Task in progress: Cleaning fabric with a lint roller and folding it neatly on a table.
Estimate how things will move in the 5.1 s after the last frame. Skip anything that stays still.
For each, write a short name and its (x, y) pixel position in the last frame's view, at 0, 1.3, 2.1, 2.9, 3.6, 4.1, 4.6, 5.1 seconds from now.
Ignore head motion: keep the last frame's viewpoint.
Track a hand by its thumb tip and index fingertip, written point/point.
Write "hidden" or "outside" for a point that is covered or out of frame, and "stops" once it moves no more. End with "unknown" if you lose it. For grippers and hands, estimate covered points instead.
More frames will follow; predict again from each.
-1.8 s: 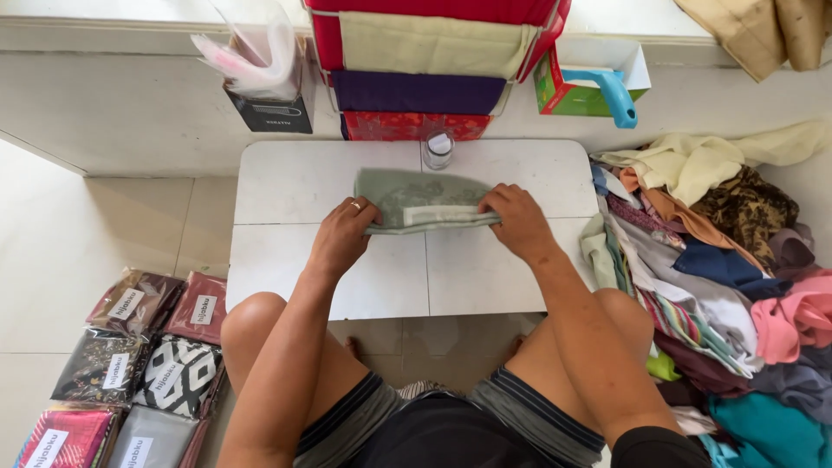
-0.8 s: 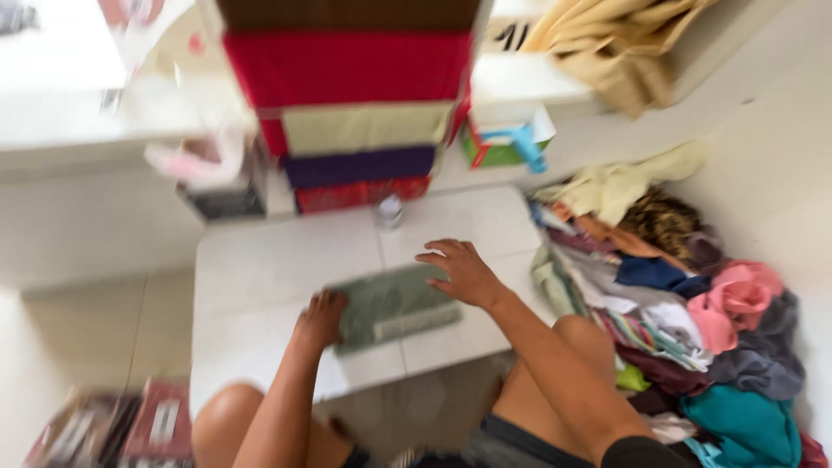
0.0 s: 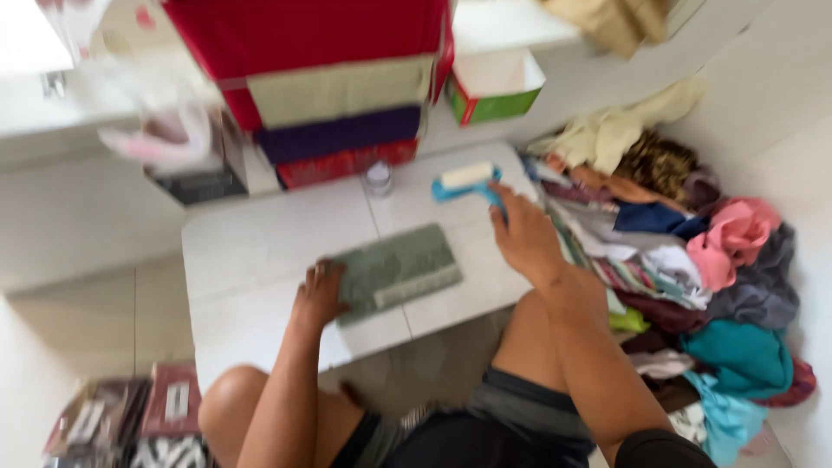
green patterned cloth: (393, 272) (383, 272) (386, 274) (369, 282) (380, 281) (377, 284) (388, 274) (388, 276)
blue lint roller: (473, 187) (438, 258) (367, 289) (382, 268) (364, 271) (353, 274) (386, 257) (462, 246)
left hand: (347, 308)/(341, 268) (339, 314)/(333, 271) (322, 301)/(327, 287) (304, 287)/(306, 279) (299, 283)/(296, 270) (298, 281)/(298, 268) (329, 297)/(335, 282) (339, 296)/(329, 273)
right hand: (492, 212)/(489, 188) (449, 273)/(448, 257) (390, 286)/(367, 282) (405, 267)/(381, 259) (372, 262)/(357, 266) (363, 270)/(344, 271) (413, 261)/(388, 252) (485, 259)/(468, 242)

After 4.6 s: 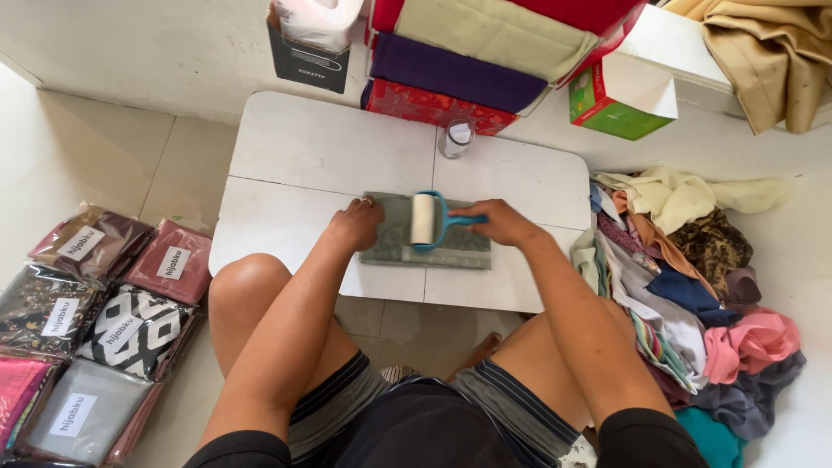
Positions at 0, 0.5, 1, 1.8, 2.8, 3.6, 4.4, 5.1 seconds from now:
blue lint roller: (435, 220) (507, 243) (485, 212) (405, 249) (381, 213) (633, 110) stops
left hand: (367, 232)/(376, 221) (376, 235)/(374, 210) (374, 234)/(372, 207) (358, 219)/(363, 213) (350, 209)/(351, 186) (380, 224)/(392, 199) (414, 219)/(424, 202) (476, 229)/(452, 196)
right hand: (469, 233)/(450, 215) (533, 262)/(522, 240) (493, 231)/(497, 215) (436, 254)/(415, 240) (414, 219)/(392, 204) (643, 136)/(659, 114) (470, 231)/(485, 235) (480, 242)/(484, 245)

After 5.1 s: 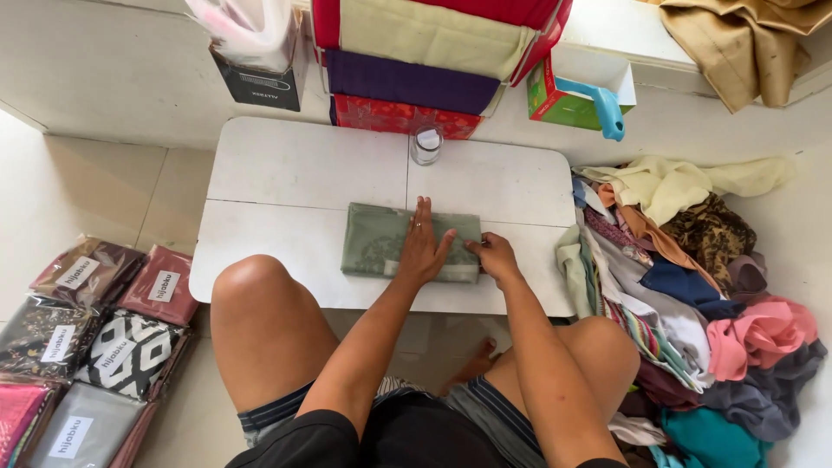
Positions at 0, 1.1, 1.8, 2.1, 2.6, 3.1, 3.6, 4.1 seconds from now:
green patterned cloth: (410, 243) (384, 234) (388, 230) (401, 233) (404, 242) stops
blue lint roller: (599, 101) (599, 101) (599, 101) (599, 101) (606, 92) (443, 255) (423, 231) (413, 210)
left hand: (454, 230)/(428, 198) (371, 238)/(357, 217) (404, 249)/(385, 219) (419, 248)/(385, 222) (396, 267)/(375, 225) (395, 274)/(374, 225) stops
right hand: (466, 243)/(472, 245) (389, 225)/(397, 203) (384, 251)/(392, 209) (446, 193)/(453, 159) (608, 107)/(630, 65) (465, 268)/(455, 251) (439, 243)/(433, 227) (430, 224)/(424, 206)

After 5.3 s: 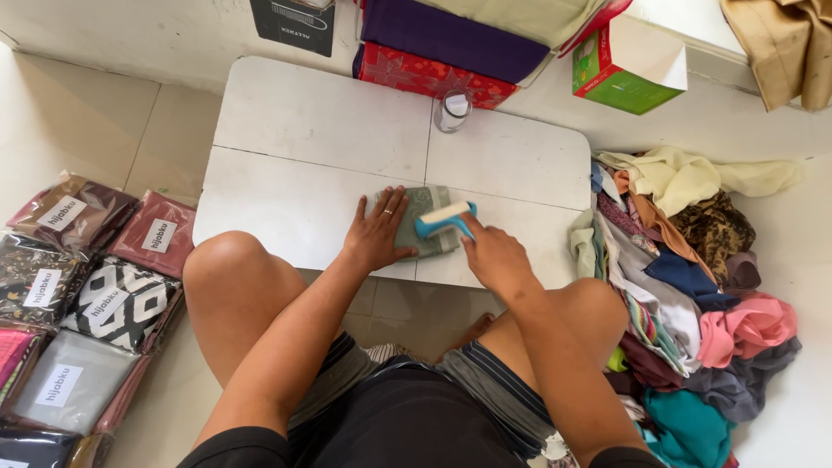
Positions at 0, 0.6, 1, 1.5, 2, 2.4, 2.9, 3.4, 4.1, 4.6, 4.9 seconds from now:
green patterned cloth: (421, 222) (427, 224) (419, 223) (426, 235) (427, 240) (425, 236) (419, 167) (415, 210) (411, 206) stops
blue lint roller: (449, 220) (444, 206) (458, 227) (471, 222) (443, 191) (475, 263) (521, 181) (481, 195) (490, 188) (501, 183) (493, 186)
left hand: (416, 252)/(404, 198) (416, 252)/(400, 199) (415, 248)/(395, 196) (413, 245)/(400, 215) (401, 228)/(395, 218) (411, 235)/(396, 200) (400, 195)/(396, 174) (422, 225)/(420, 199) (434, 246)/(426, 219) (426, 239)/(428, 225) (439, 240)/(432, 218)
right hand: (466, 240)/(462, 220) (463, 224)/(463, 207) (481, 247)/(479, 226) (489, 246)/(487, 223) (464, 208)/(459, 190) (502, 271)/(490, 253) (543, 217)/(545, 190) (501, 228)/(500, 199) (511, 223)/(512, 195) (519, 220)/(522, 193) (511, 222)/(513, 196)

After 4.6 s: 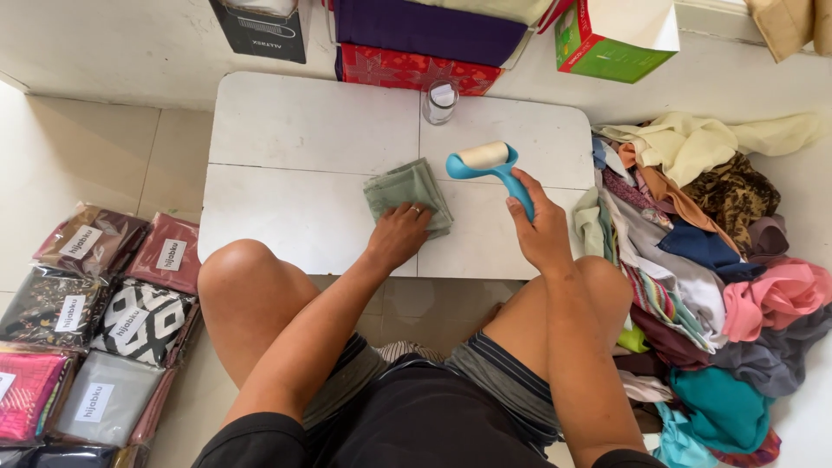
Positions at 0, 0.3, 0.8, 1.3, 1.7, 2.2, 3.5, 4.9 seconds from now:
green patterned cloth: (408, 199) (407, 198) (409, 201) (415, 210) (416, 209) (424, 224) stops
blue lint roller: (489, 166) (480, 170) (495, 163) (480, 168) (507, 155) (682, 32) (652, 61) (652, 61)
left hand: (425, 231)/(425, 217) (440, 230)/(430, 209) (429, 221)/(428, 211) (422, 200)/(430, 180) (420, 204)/(423, 180) (409, 218)/(416, 186) (403, 226)/(399, 179) (412, 189)/(398, 194)
right hand: (511, 202)/(512, 174) (502, 205)/(502, 178) (517, 200)/(518, 173) (502, 204)/(503, 177) (514, 185)/(521, 165) (677, 81)/(707, 44) (430, 252)/(429, 246) (453, 215)/(453, 217)

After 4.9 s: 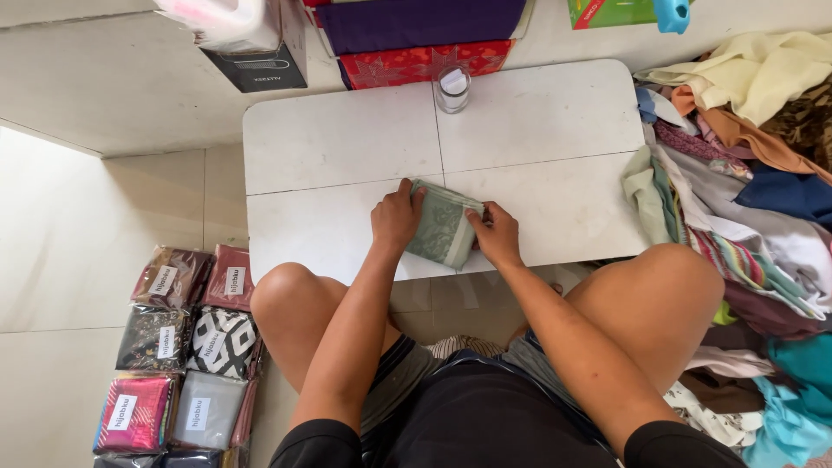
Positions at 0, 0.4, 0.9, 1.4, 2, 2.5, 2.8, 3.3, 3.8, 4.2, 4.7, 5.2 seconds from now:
green patterned cloth: (439, 225) (437, 226) (432, 230) (417, 209) (410, 206) (412, 206) (413, 208) (410, 208) (404, 205) (421, 201) stops
blue lint roller: (668, 8) (668, 8) (668, 8) (668, 8) outside (418, 193) (427, 202) (423, 194) (488, 158) (476, 156) (446, 192) (442, 165)
left hand: (422, 190)/(411, 196) (422, 188)/(408, 200) (430, 220)/(437, 209) (425, 221)/(408, 189) (419, 239)/(406, 196) (418, 242)/(389, 185) (418, 243)/(385, 183) (419, 242)/(382, 183) (378, 245)/(400, 204) (447, 233)/(424, 211) (421, 222)/(406, 219) (426, 231)/(422, 212)
right hand: (469, 210)/(471, 211) (471, 214)/(483, 207) (460, 218)/(445, 211) (552, 123)/(579, 95) (612, 41)/outside (444, 203)/(436, 185) (447, 200)/(441, 185) (447, 203)/(439, 184) (518, 171)/(507, 152) (503, 177)/(496, 153) (474, 197)/(461, 181) (472, 174)/(461, 157)

